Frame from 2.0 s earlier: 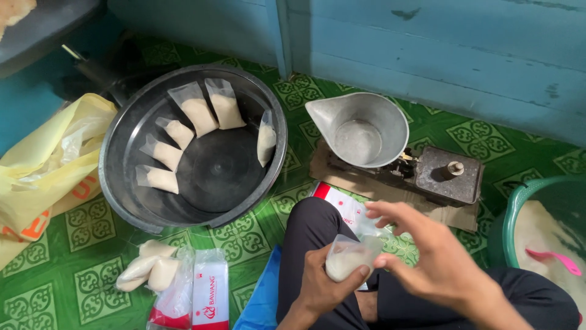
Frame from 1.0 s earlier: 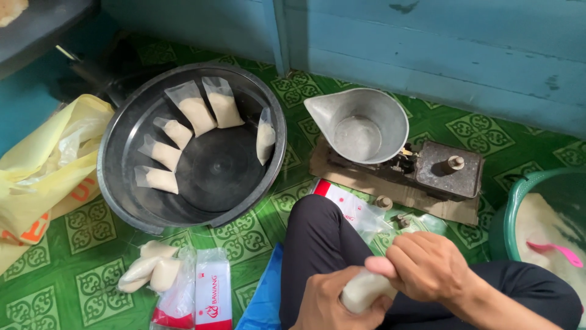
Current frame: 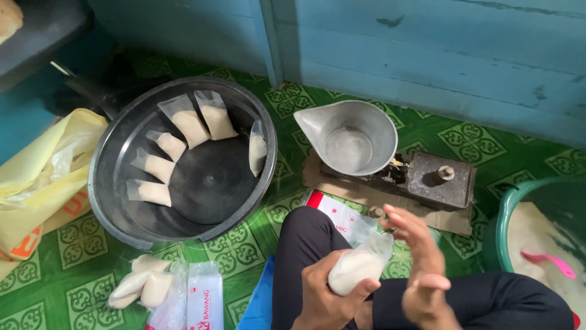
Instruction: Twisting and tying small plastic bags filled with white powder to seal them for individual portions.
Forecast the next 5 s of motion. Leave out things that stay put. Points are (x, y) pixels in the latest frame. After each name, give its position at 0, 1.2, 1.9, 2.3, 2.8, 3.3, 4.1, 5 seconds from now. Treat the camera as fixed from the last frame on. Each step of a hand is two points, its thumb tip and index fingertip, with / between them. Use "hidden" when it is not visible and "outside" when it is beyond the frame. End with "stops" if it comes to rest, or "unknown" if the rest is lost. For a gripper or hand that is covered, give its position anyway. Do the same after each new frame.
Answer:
small clear plastic bag of white powder: (357, 267) (366, 261) (348, 259) (331, 269) (328, 275) (335, 279) outside (315, 256)
left hand: (378, 283)/(361, 258) (317, 250)/(286, 224) (361, 289)/(354, 253) (348, 291)/(338, 256) (345, 297)/(342, 259) (353, 298)/(347, 276) outside (328, 263)/(321, 246)
right hand: (442, 281)/(387, 218) (359, 289)/(331, 293) (337, 237)/(310, 252) (369, 242)/(344, 223) (350, 264)/(350, 259) (324, 283)/(337, 252) (350, 322)/(367, 317) (338, 264)/(331, 223)

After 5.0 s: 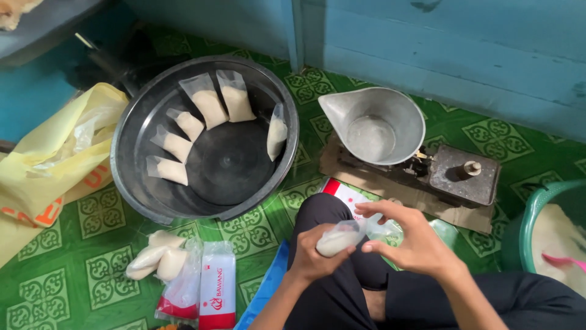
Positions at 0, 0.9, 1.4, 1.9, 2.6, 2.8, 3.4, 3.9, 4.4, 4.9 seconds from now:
small clear plastic bag of white powder: (338, 240) (328, 234) (328, 221) (330, 221) (332, 215) (333, 218) (332, 221) (330, 225) (339, 229) (336, 225)
left hand: (351, 248)/(345, 231) (321, 225)/(317, 225) (310, 215)/(314, 216) (304, 244)/(279, 219) (346, 258)/(303, 207) (333, 233)/(313, 195) (325, 220)/(321, 214) (334, 234)/(325, 199) (325, 239)/(324, 213) (310, 228)/(312, 227)
right hand: (364, 249)/(358, 208) (341, 222)/(341, 225) (346, 219)/(346, 220) (347, 218)/(348, 216) (347, 210)/(349, 208) (347, 211)/(349, 209) (343, 217)/(344, 217) (342, 222)/(344, 222) (345, 221)/(346, 222) (350, 220)/(347, 225)

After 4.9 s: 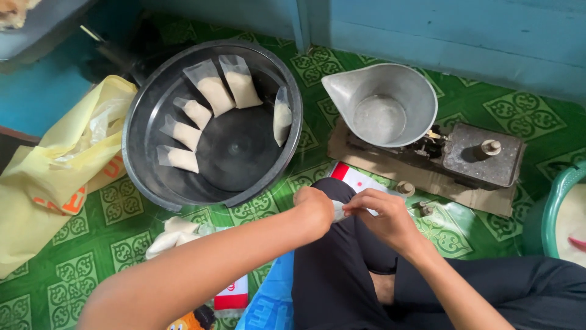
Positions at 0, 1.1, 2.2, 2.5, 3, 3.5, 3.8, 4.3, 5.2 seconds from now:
small clear plastic bag of white powder: (338, 212) hidden (345, 221) (347, 209) (347, 229) (341, 226) (344, 245) (349, 256) (354, 243)
left hand: (312, 215)/(315, 214) (327, 209)/(329, 208) (331, 207)/(331, 207) (332, 211)/(330, 214) (330, 216)/(327, 222) (325, 221)/(322, 220) (326, 240)/(322, 240) (330, 262)/(323, 260) (348, 245)/(328, 252)
right hand: (350, 206)/(346, 212) (348, 211)/(356, 204) (351, 214)/(365, 217) (359, 213)/(365, 213) (355, 213)/(371, 221) (348, 215)/(366, 221) (352, 233)/(373, 240) (373, 260)/(380, 254) (359, 241)/(394, 253)

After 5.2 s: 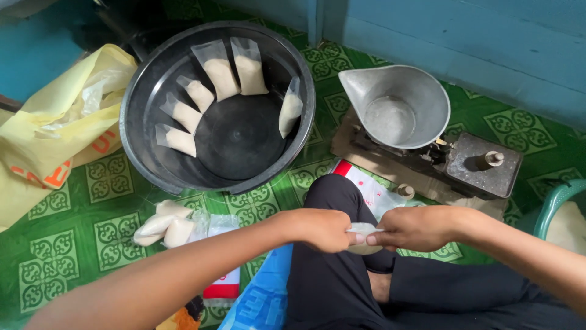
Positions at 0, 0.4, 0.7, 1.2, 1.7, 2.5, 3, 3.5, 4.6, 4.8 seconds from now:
small clear plastic bag of white powder: (363, 238) (356, 238) (352, 233) (351, 227) (351, 229) (372, 204) hidden hidden (400, 268) (387, 253)
left hand: (357, 239)/(334, 246) (349, 226)/(342, 244) (346, 226)/(339, 240) (344, 227)/(346, 241) (345, 237)/(347, 244) (357, 204)/(348, 203) (443, 276)/(432, 262) (404, 270)/(400, 273) (388, 274)/(360, 280) (373, 254)/(359, 267)
right hand: (368, 236)/(402, 251) (364, 226)/(394, 242) (358, 218)/(383, 234) (360, 221)/(374, 231) (364, 232)/(368, 239) (371, 218)/(366, 217) (452, 215)/(442, 212) (442, 285)/(443, 286) (410, 261)/(428, 259) (407, 251)/(421, 259)

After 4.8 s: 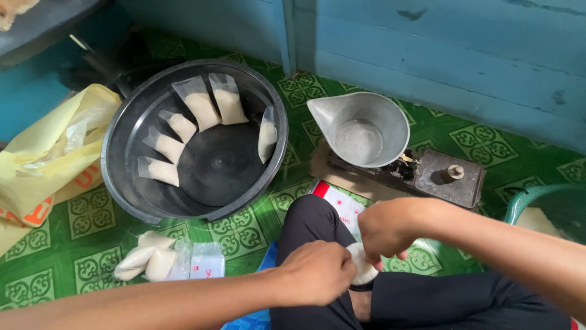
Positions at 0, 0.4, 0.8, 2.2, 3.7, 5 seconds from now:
small clear plastic bag of white powder: (361, 265) (347, 235) (346, 225) (328, 227) (318, 230) (315, 232)
left hand: (347, 267)/(336, 281) (334, 235)/(326, 248) (335, 227)/(322, 233) (320, 221)/(307, 226) (314, 228)/(316, 238) (318, 228)/(317, 221)
right hand: (378, 262)/(391, 269) (357, 231)/(364, 249) (355, 225)/(354, 243) (350, 225)/(354, 228) (326, 228)/(323, 237) (323, 224)/(320, 223)

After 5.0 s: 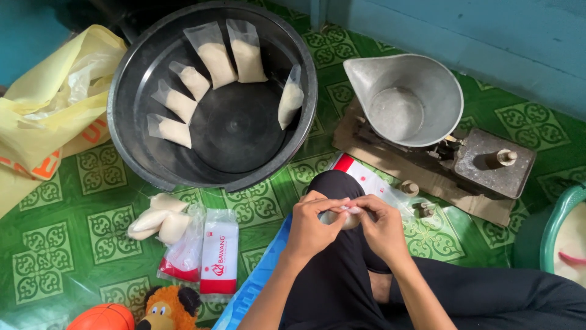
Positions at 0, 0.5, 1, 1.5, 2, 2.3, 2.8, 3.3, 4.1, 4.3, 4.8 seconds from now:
left hand: (346, 215)/(346, 207) (342, 212)/(344, 194) (344, 211)/(338, 203) (344, 217)/(348, 201) (352, 215)/(340, 215) (349, 211)/(336, 217) (344, 208)/(334, 221) (335, 217)/(339, 219) (326, 220)/(332, 217) (330, 215)/(330, 218) (338, 228)/(342, 212)
right hand: (350, 209)/(347, 207) (348, 208)/(344, 211) (353, 211)/(349, 210) (350, 215)/(357, 216) (351, 208)/(349, 212) (359, 205)/(352, 212) (367, 206)/(358, 216) (359, 227)/(350, 217) (355, 221)/(359, 219) (357, 214)/(361, 209) (358, 221)/(351, 210)

